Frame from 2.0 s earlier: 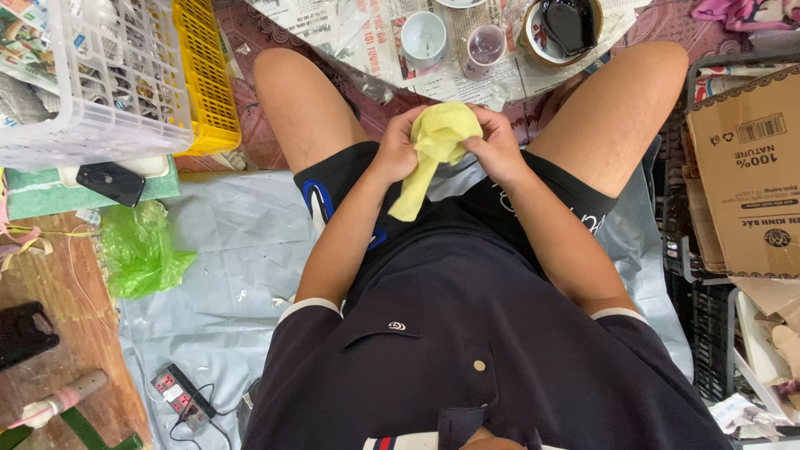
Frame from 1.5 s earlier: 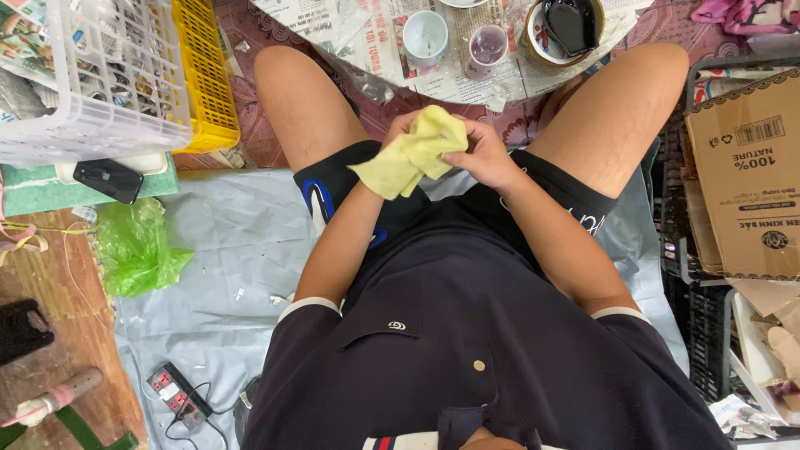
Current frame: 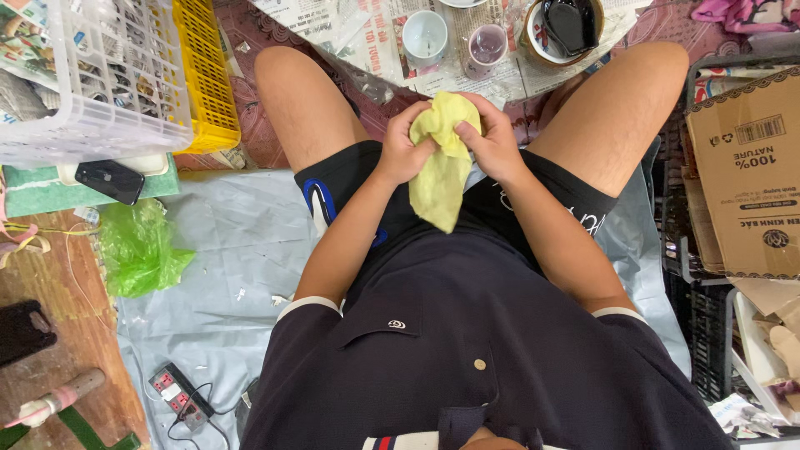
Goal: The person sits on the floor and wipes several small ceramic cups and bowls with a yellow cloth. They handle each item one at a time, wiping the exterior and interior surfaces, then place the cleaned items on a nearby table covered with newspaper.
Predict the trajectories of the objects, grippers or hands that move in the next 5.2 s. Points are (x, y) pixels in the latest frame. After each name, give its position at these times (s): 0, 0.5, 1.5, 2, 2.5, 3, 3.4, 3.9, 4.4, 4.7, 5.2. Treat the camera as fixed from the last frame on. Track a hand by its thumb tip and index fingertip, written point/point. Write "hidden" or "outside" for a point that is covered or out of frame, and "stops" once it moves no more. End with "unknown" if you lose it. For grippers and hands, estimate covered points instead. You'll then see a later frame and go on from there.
yellow cloth: (442, 150) (432, 137) (437, 135) (435, 130) (423, 137) (441, 133) (435, 134) (430, 139) (427, 137) (431, 135) (435, 137)
left hand: (441, 136)/(443, 118) (427, 126)/(437, 113) (452, 137)/(450, 108) (435, 128)/(436, 109) (422, 111)/(436, 105) (460, 143)/(444, 112) (439, 126)/(444, 116) (435, 123)/(445, 111) (441, 134)/(446, 109) (442, 131)/(444, 102) (440, 138)/(449, 112)
right hand: (456, 124)/(452, 100) (461, 127)/(454, 119) (467, 112)/(461, 114) (456, 122)/(451, 115) (461, 118)/(445, 117) (473, 102)/(455, 105) (462, 120)/(451, 111) (461, 117)/(450, 116) (471, 106)/(456, 115) (469, 108)/(454, 112) (474, 124)/(457, 116)

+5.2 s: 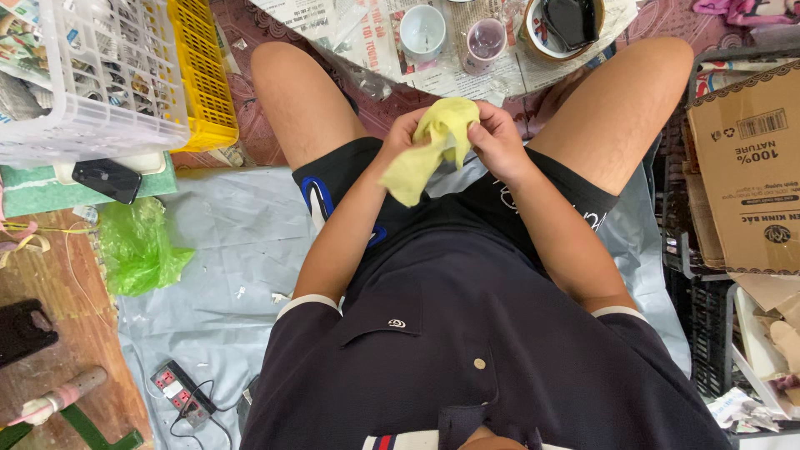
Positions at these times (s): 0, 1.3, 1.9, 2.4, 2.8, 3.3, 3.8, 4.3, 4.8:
left hand: (440, 139)/(450, 112) (445, 135)/(448, 110) (435, 126)/(446, 119) (434, 120)/(447, 112) (447, 136)/(445, 111) (449, 135)/(448, 110) (448, 140)/(451, 124) (429, 127)/(446, 112) (449, 147)/(451, 128)
right hand: (474, 125)/(457, 117) (481, 104)/(464, 99) (465, 138)/(456, 119) (470, 121)/(454, 114) (468, 121)/(457, 110) (468, 113)/(451, 112) (459, 133)/(450, 123) (466, 134)/(449, 113) (459, 136)/(450, 119)

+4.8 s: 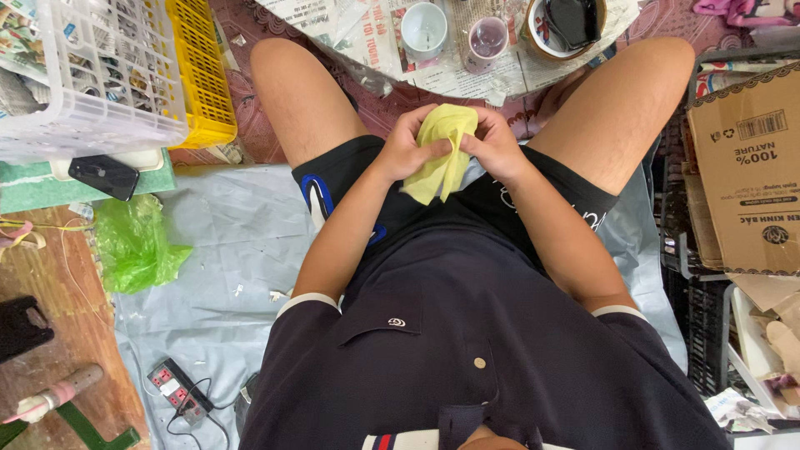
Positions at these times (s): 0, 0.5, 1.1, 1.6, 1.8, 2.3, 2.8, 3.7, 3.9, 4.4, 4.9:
yellow cloth: (444, 138) (423, 142) (444, 130) (432, 131) (421, 137) (451, 127) (438, 140) (445, 115) (442, 103) (418, 65) (362, 108)
small square blue-and-white ceramic cup: (442, 133) (439, 131) (439, 131) (438, 130) (438, 130) (471, 130) (444, 124) (470, 128) (461, 127) (405, 69) outside
left hand: (450, 147)/(451, 128) (423, 110)/(443, 110) (440, 134)/(445, 107) (425, 110)/(441, 109) (418, 105)/(439, 107) (453, 142)/(457, 116) (430, 112)/(438, 100) (410, 112)/(404, 111) (452, 142)/(450, 118) (406, 100)/(400, 62) outside
right hand: (459, 137)/(451, 119) (463, 127)/(444, 118) (447, 145)/(449, 112) (445, 148)/(441, 120) (456, 128)/(444, 119) (483, 100)/(463, 111) (464, 125)/(453, 111) (495, 102)/(472, 101) (486, 109)/(466, 109) (467, 76)/(459, 84) (422, 82)/(419, 95)

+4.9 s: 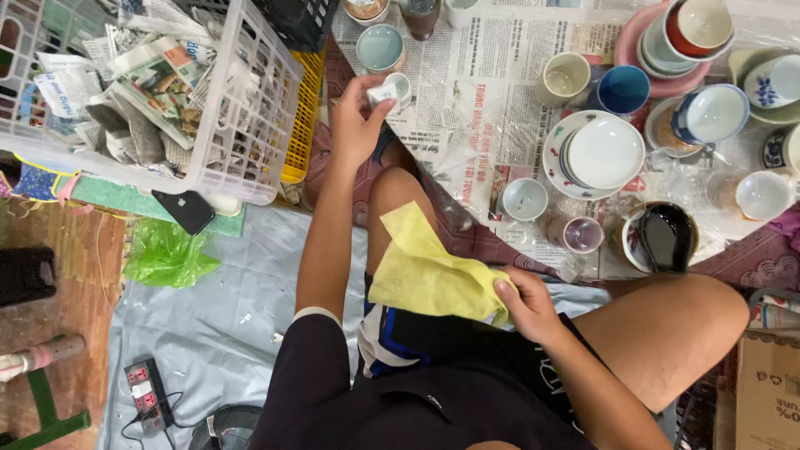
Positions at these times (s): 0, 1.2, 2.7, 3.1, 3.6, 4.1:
yellow cloth: (431, 275) (434, 281) (480, 264) (497, 272) (596, 341) (453, 333)
small square blue-and-white ceramic cup: (381, 94) (382, 54) (388, 41) stops
pale blue round teacup: (524, 200) (524, 200) (519, 201) (513, 193) (501, 245) (504, 263)
left hand: (392, 99)/(383, 79) (386, 66)/(385, 45) (506, 227)/(527, 179) (508, 226)/(521, 174) (503, 303)/(502, 225) (502, 289)/(508, 251)
right hand: (498, 283)/(489, 286) (496, 290)/(486, 287) (538, 267)/(522, 275) (555, 273)/(538, 270) (697, 360)/(670, 316) (522, 344)/(515, 323)

